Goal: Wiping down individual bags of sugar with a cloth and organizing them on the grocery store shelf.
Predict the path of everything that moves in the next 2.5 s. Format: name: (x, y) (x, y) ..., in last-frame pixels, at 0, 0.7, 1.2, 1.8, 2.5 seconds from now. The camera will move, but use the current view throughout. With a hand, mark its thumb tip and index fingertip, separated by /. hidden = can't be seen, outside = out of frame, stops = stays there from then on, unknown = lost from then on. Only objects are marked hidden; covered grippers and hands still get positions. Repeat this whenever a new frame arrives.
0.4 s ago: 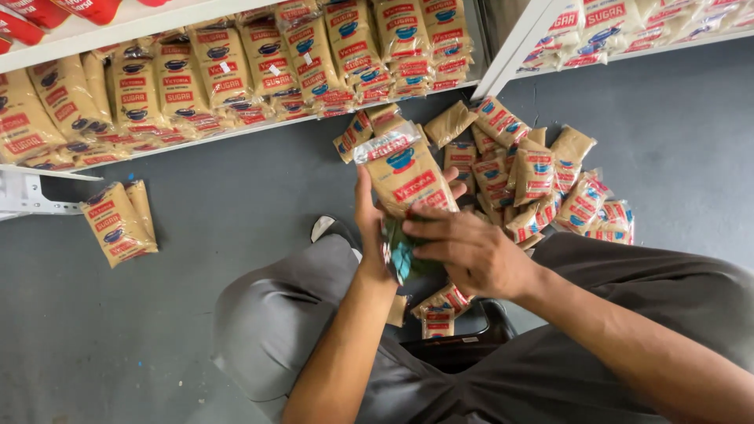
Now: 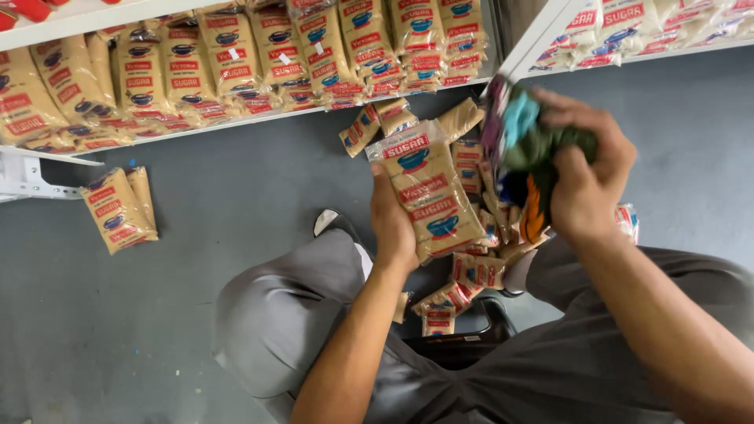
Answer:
bag of brown sugar: (425, 192) (426, 222) (405, 191) (453, 212) (401, 173)
green multicolored cloth: (527, 147) (391, 189) (395, 255) (516, 141) (418, 213)
left hand: (372, 169)/(415, 159) (388, 187)/(427, 164) (354, 177)/(415, 138) (422, 163)/(450, 170) (362, 170)/(389, 160)
right hand: (550, 158)/(534, 128) (430, 215)/(406, 177) (417, 289)/(404, 271) (556, 135)/(547, 114) (442, 251)/(423, 228)

